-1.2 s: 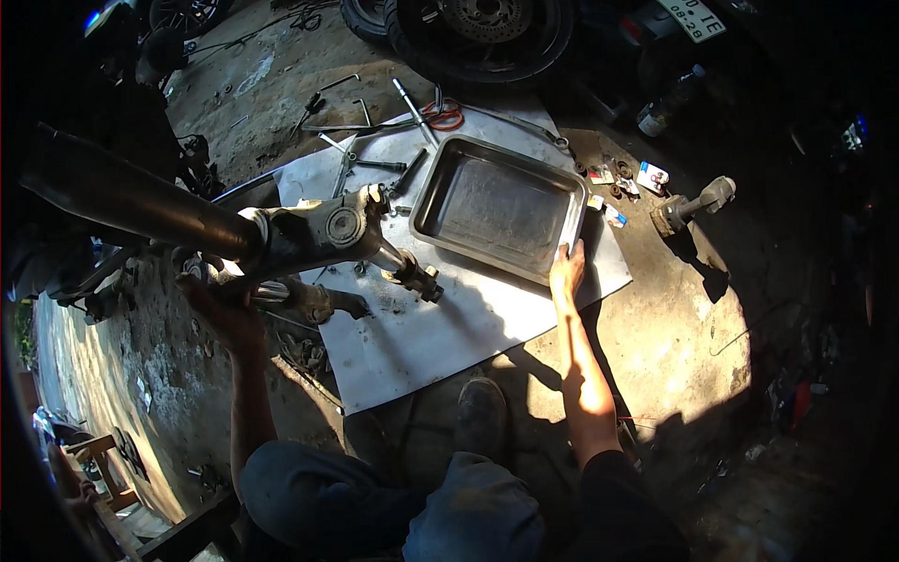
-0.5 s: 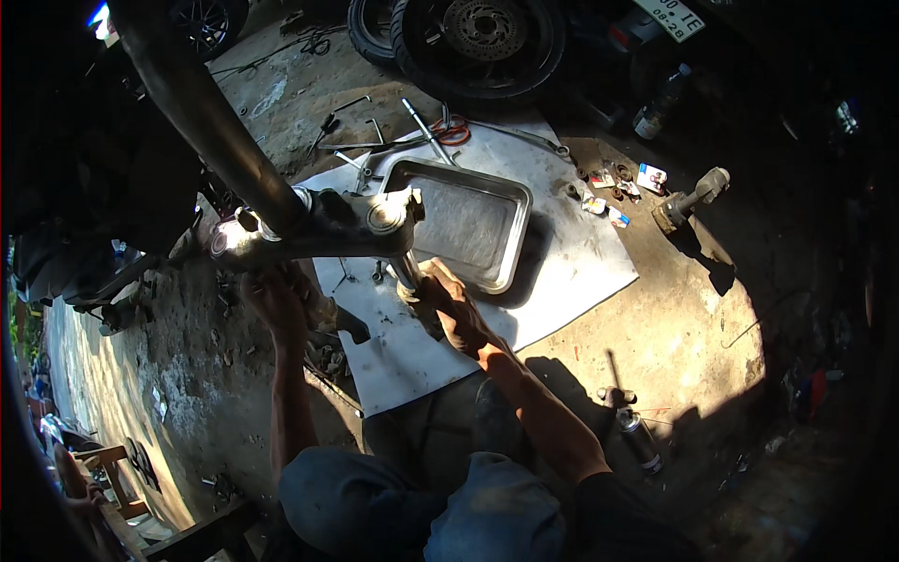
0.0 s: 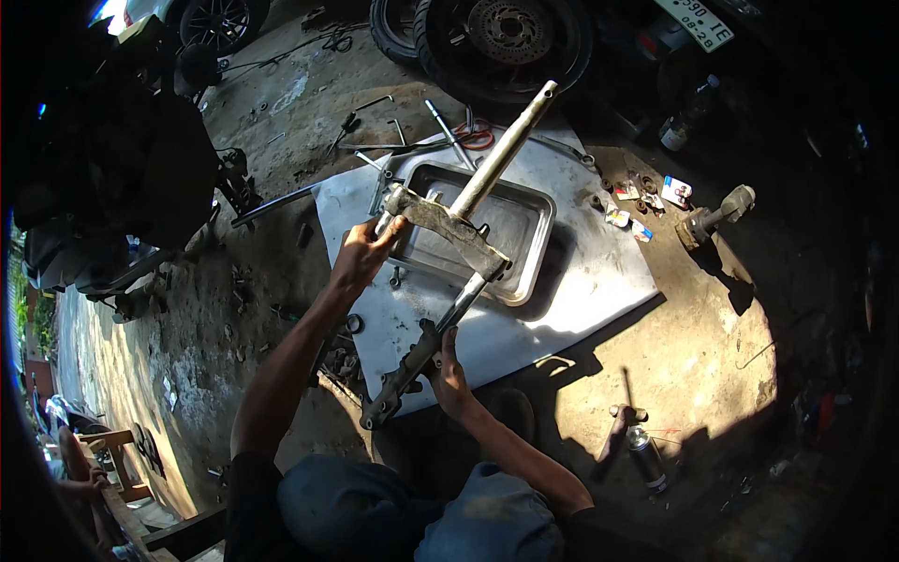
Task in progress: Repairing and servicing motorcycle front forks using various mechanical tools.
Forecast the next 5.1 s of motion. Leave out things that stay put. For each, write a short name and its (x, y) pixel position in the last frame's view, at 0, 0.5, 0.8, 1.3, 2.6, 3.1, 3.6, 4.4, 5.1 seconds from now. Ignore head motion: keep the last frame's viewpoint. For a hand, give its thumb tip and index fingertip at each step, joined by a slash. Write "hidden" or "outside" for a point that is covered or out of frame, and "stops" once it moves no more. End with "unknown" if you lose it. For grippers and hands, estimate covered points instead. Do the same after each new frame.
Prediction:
motorcycle front fork assembly: (428, 267) (457, 264) (455, 270) (455, 262) stops
dirty white rag: hidden hidden hidden hidden (507, 320) (505, 326) (487, 350) (464, 365) hidden
left hand: (405, 223)/(395, 242) (448, 217)/(427, 241) (453, 221)/(435, 240) (329, 275)/(315, 262) (387, 316)/(406, 341) (478, 353)/(507, 362) (467, 336)/(502, 347) (446, 353)/(463, 366) (394, 404)/(395, 410)
right hand: (459, 333)/(422, 340) (471, 313)/(449, 316) (457, 320)/(455, 323) (545, 340)/(557, 320) (536, 290)/(506, 300) (515, 309)/(518, 289) (471, 351)/(477, 343) (477, 374)/(471, 359) (547, 359)/(568, 333)

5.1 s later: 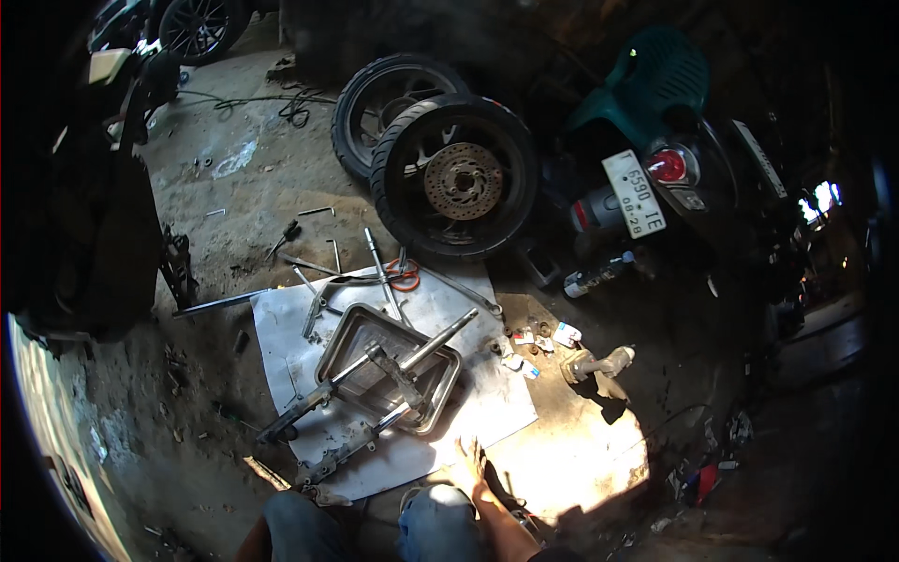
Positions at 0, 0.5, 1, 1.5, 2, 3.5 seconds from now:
dirty white rag: hidden hidden outside (702, 472) (778, 429) hidden
left hand: (320, 496)/(318, 498) (257, 546)/(250, 551) outside (708, 436)/(704, 459) (774, 408)/(761, 425) (708, 207)/(703, 192)
right hand: (439, 464)/(454, 442) (459, 518)/(455, 504) outside (781, 459)/(771, 468) (794, 429)/(788, 417) (823, 292)/(823, 290)

